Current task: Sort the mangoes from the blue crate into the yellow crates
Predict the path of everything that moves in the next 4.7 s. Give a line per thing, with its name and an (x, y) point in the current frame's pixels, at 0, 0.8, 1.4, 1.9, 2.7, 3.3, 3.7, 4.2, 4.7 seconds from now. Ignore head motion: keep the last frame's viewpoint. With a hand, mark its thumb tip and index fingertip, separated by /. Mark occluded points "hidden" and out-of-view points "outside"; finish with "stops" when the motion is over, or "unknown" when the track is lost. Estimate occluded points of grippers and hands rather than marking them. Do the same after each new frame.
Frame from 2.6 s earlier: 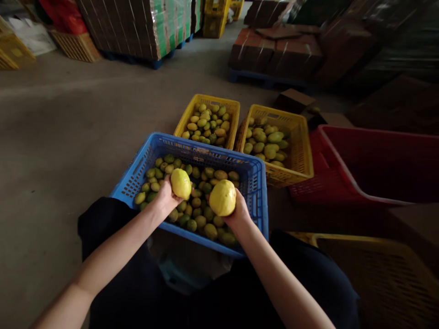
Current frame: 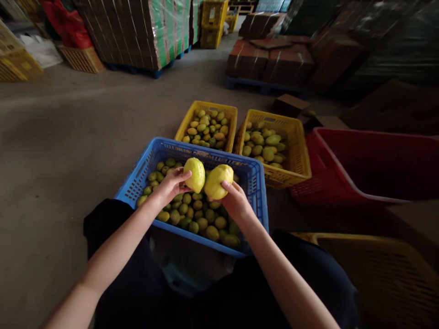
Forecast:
yellow-green mango: (194, 175) (197, 175) (195, 186) (191, 185) (185, 187) (188, 183) (189, 186) (190, 191) (191, 193)
large yellow mango: (218, 182) (218, 181) (218, 191) (217, 194) (221, 193) (217, 193) (227, 191) (221, 198) (221, 203)
left hand: (193, 172)/(192, 171) (187, 174)/(193, 166) (194, 175)/(200, 175) (186, 170)/(194, 171) (184, 172)/(193, 173) (185, 170)/(196, 168) (185, 176)/(193, 166) (187, 179)/(196, 171) (188, 179)/(198, 171)
right hand: (221, 181)/(217, 177) (224, 182)/(221, 176) (223, 179)/(214, 180) (223, 179)/(215, 179) (232, 177)/(219, 181) (225, 177)/(213, 178) (237, 182)/(229, 175) (230, 186)/(222, 177) (229, 188)/(222, 182)

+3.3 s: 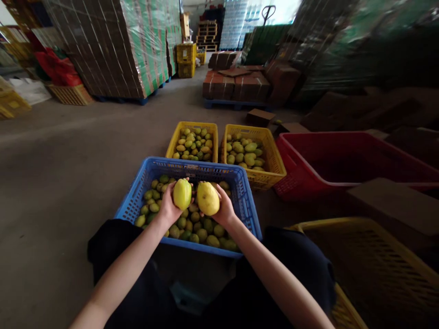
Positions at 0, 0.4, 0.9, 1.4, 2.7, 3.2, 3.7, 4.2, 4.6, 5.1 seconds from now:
yellow-green mango: (182, 194) (183, 196) (185, 201) (185, 202) (188, 218) (186, 211) (182, 202) (189, 195) (185, 201) (192, 189)
large yellow mango: (208, 198) (217, 196) (212, 203) (213, 207) (221, 214) (221, 208) (213, 212) (212, 199) (216, 205) (215, 208)
left hand: (178, 182)/(187, 179) (178, 188)/(185, 179) (181, 191)/(188, 182) (182, 191)/(189, 182) (189, 204)/(200, 197) (188, 199)/(199, 190) (179, 190)/(186, 187) (184, 187)/(191, 182) (182, 188)/(190, 184) (190, 177)/(191, 181)
right hand: (213, 184)/(202, 187) (223, 187)/(216, 182) (218, 191)/(211, 185) (217, 193)/(210, 189) (222, 196)/(216, 194) (222, 191)/(217, 191) (216, 199)/(204, 196) (216, 190)/(208, 189) (220, 190)/(210, 188) (217, 195)/(214, 199)

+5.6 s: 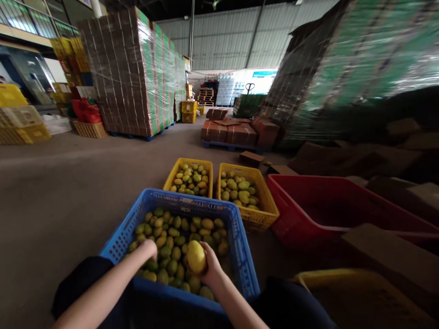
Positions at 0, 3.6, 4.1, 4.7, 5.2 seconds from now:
small green mango: hidden (136, 204) (163, 219) (168, 226) (173, 229)
large oblong yellow mango: hidden hidden (221, 215) (206, 234) (199, 239)
left hand: (172, 245)/(165, 251) (134, 197)/(137, 196) (162, 208)/(166, 209) (167, 216)/(172, 220) (172, 217)/(178, 221)

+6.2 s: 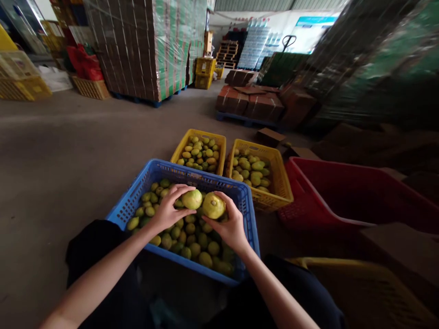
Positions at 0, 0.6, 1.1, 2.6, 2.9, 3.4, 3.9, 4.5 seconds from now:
large oblong yellow mango: (213, 205) (207, 207) (212, 210) (213, 203) (210, 201) (204, 200) (209, 201) (205, 203)
left hand: (196, 211)/(195, 190) (195, 209)/(183, 188) (198, 213)/(195, 193) (193, 213)/(193, 193) (184, 193)/(184, 189) (182, 192)/(183, 193) (184, 197)/(185, 195) (186, 195)/(188, 194)
right hand: (204, 215)/(213, 193) (199, 219)/(209, 196) (209, 216)/(212, 199) (206, 216)/(215, 193) (213, 214)/(216, 196) (214, 204)/(211, 195) (216, 202)/(208, 200) (215, 205)/(206, 201)

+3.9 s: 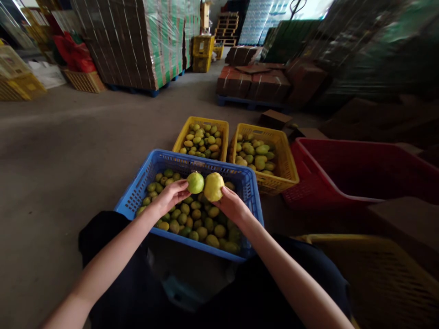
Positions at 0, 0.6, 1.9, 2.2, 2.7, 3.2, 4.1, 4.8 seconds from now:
small green mango: (195, 183) (192, 180) (195, 188) (192, 193) (195, 192) (196, 193) (188, 190) (209, 142)
large oblong yellow mango: (214, 186) (210, 188) (213, 194) (210, 197) (216, 194) (213, 200) (221, 199) (221, 197)
left hand: (189, 184)/(189, 182) (190, 182)/(193, 181) (194, 183)/(197, 187) (200, 195)/(199, 191) (204, 203)/(201, 183) (196, 182)/(200, 187) (188, 179)/(196, 181) (194, 140)/(194, 142)
right hand: (221, 186)/(213, 185) (220, 190)/(211, 186) (217, 190)/(210, 190) (212, 192)/(207, 193) (208, 200)/(217, 186) (213, 190)/(211, 188) (224, 183)/(212, 185) (226, 183)/(218, 188)

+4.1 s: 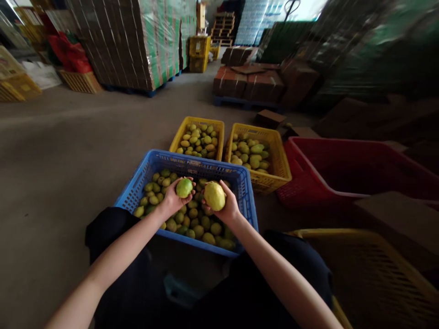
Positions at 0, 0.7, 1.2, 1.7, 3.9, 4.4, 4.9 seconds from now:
small green mango: (184, 188) (203, 142) hidden hidden hidden hidden hidden
large oblong yellow mango: (215, 196) (215, 194) (234, 166) (251, 141) hidden hidden hidden
yellow mango with knobbed tip: hidden hidden hidden hidden (234, 169) (246, 166) (234, 164)
left hand: (183, 178)/(192, 180) (189, 140)/(189, 142) (175, 206)/(175, 200) (174, 203)/(173, 195) (182, 176)/(180, 175) (192, 179)/(190, 178) unknown

